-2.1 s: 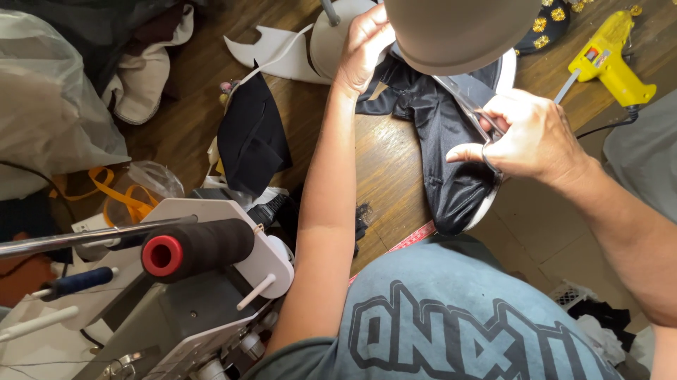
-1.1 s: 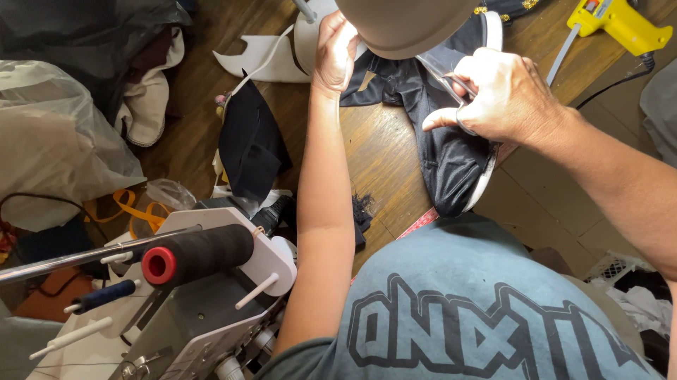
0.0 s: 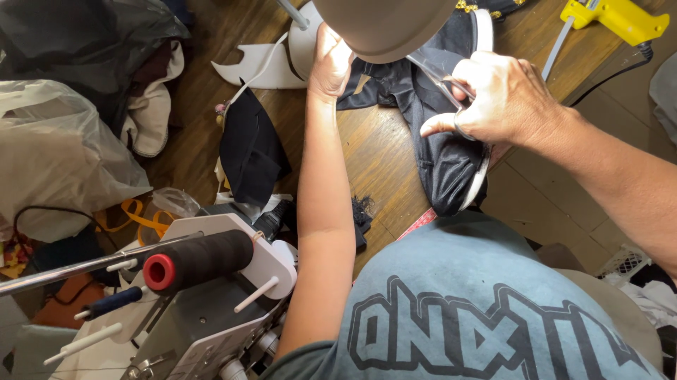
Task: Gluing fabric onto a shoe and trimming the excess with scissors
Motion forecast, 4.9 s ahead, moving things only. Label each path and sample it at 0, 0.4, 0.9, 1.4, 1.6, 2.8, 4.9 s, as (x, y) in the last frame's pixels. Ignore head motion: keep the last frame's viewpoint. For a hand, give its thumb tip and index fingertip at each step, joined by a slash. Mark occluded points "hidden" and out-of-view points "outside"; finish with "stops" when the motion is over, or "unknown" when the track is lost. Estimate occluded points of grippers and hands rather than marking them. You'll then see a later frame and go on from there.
black satin-covered shoe with white sole: (450, 118) (451, 120) (450, 121) (449, 120) (449, 120) (447, 124) (465, 97)
left hand: (360, 35)/(365, 14) (359, 36)/(357, 11) (361, 35)/(356, 8) (362, 34)/(350, 3) unknown
right hand: (423, 132)/(473, 102) (425, 131)/(472, 97) (419, 127)/(464, 97) (419, 127)/(463, 95) (411, 122)/(458, 92) (421, 117)/(461, 83) (638, 72)/(596, 72)

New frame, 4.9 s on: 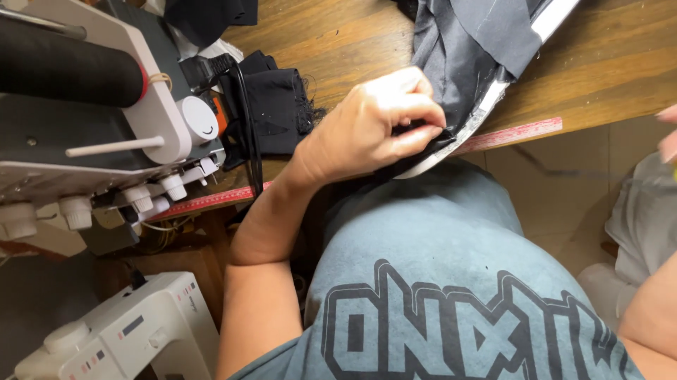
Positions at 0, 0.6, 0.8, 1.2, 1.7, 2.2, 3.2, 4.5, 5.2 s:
black satin-covered shoe with white sole: (465, 58) (450, 62) (447, 61) (448, 62) (446, 66) (443, 64) (427, 83) (442, 79) (458, 71)
yellow hot glue gun: hidden (524, 181) (525, 171) (546, 179) (528, 175) (535, 175) (536, 198) (603, 163) (595, 170)
left hand: (439, 124)/(438, 121) (431, 125)/(433, 127) (430, 122)/(433, 124) (431, 122)/(434, 125) (429, 121)/(433, 124) (434, 134)/(435, 138) (405, 150)/(425, 148) (450, 134)/(413, 79) (433, 149)/(444, 57)
right hand: (643, 143)/(614, 118) (514, 215)/(514, 195) (515, 206)/(515, 171) (529, 206)/(524, 198) (510, 205)/(520, 215) (515, 200)/(510, 179) (511, 216)/(506, 177) (597, 200)/(563, 171) (583, 214)/(539, 185)

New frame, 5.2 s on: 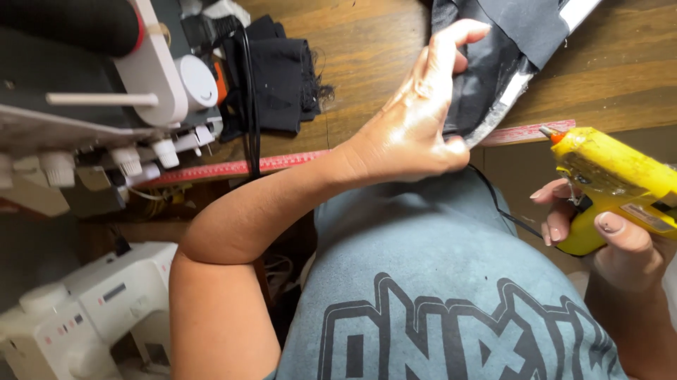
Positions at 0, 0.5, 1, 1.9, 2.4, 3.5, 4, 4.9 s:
black satin-covered shoe with white sole: (492, 58) (492, 58) (486, 79) (486, 65) (525, 31) (542, 32) (512, 57) (502, 69)
yellow hot glue gun: (619, 179) (589, 207) (575, 214) outside outside outside outside outside
left hand: (452, 140)/(479, 41) outside outside (325, 70)/outside (385, 112)/outside (409, 139)/(466, 100) (397, 130)/(427, 100) (385, 122)/(402, 122)
right hand: (599, 223)/(554, 189) (498, 197)/(544, 176) (539, 189)/(522, 181) outside outside outside unknown

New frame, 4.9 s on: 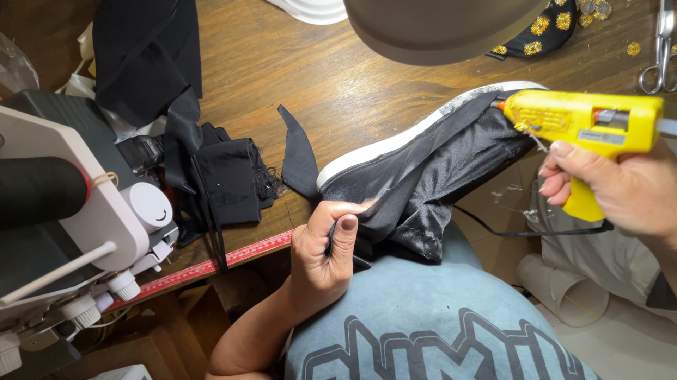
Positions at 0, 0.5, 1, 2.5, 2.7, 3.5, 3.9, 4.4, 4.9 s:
black satin-covered shoe with white sole: (432, 160) (432, 158) (430, 152) (433, 151) (436, 152) (437, 173) (429, 182) (430, 184) (416, 178)
yellow hot glue gun: (584, 125) (564, 149) (551, 154) hidden (641, 100) (495, 74) (551, 142) (586, 137) (560, 179)
left hand: (349, 221)/(362, 212) (349, 218)/(359, 211) (404, 251)/(400, 239) (419, 231)/(411, 232) (420, 233)/(410, 234) (411, 239)/(407, 234) (399, 226)/(403, 219) (401, 252)/(385, 234) (399, 224)/(375, 226)
right hand: (553, 152)/(544, 174) (538, 178)/(528, 190) (529, 178)/(520, 191) unknown

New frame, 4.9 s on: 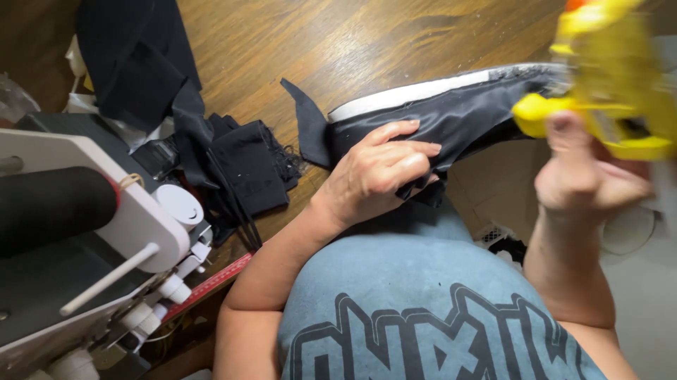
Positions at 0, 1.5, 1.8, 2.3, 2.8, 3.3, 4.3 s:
black satin-covered shoe with white sole: (444, 118) (468, 67) (426, 82) (421, 75) (408, 73) (404, 69) (428, 88)
yellow hot glue gun: (608, 79) (644, 164) (609, 116) outside (569, 10) outside (613, 108)
left hand: (436, 172)/(411, 179) (396, 123)/(414, 78) (360, 117)/(354, 117) (388, 162)/(371, 130) (381, 158)/(380, 146) (395, 160)/(351, 112) (406, 115)/(407, 117)
right hand: (556, 103)/(612, 90) (606, 200)/(581, 151) (531, 138)/(568, 104) (488, 61)/(488, 51) (524, 48)/(535, 49) (516, 64)/(479, 23) (576, 151)/(551, 123)

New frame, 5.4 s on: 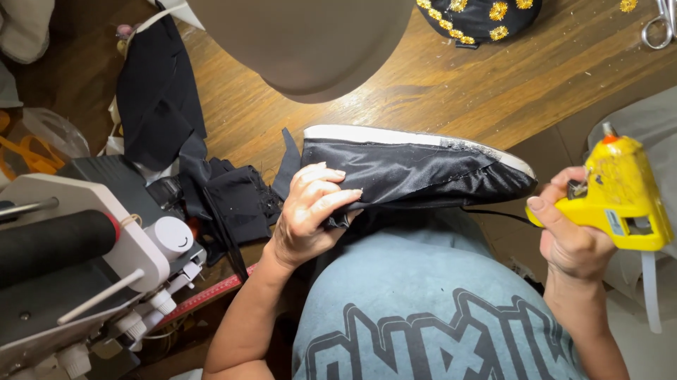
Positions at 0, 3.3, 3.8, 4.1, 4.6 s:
black satin-covered shoe with white sole: (413, 169) (395, 168) (397, 170) (387, 176) (375, 180)
metal scissors: (662, 23) hidden hidden (558, 94) (515, 96)
yellow hot glue gun: (619, 192) (557, 86) stops
left hand: (358, 208)/(356, 194) (382, 205)/(391, 201) (391, 192)/(407, 188) (397, 184)/(404, 194) (400, 179)/(414, 180)

